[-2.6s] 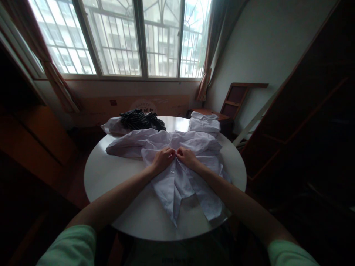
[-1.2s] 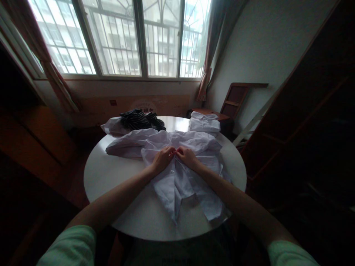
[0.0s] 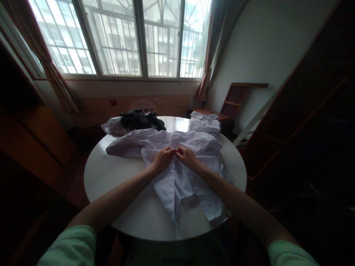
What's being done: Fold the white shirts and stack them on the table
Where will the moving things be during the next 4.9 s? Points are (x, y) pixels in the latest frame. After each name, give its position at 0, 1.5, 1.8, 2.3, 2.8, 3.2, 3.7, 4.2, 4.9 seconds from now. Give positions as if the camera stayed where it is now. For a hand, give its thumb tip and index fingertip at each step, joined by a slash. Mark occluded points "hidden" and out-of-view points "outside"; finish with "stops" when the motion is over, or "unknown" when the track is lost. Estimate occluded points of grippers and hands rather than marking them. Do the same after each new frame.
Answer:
left hand: (173, 154)/(176, 153) (172, 154)/(174, 154) (168, 150)/(170, 151) (172, 154)/(169, 154) (170, 173)/(168, 170) (174, 164)/(171, 164) (179, 163)/(176, 164) (179, 164)/(178, 163) (177, 164)/(175, 163)
right hand: (175, 153)/(176, 154) (174, 162)/(175, 159) (177, 158)/(176, 158) (177, 155)/(179, 156) (179, 162)/(180, 163) (176, 160)/(177, 159) (177, 157)/(177, 156) (174, 155)/(177, 159) (177, 165)/(174, 161)

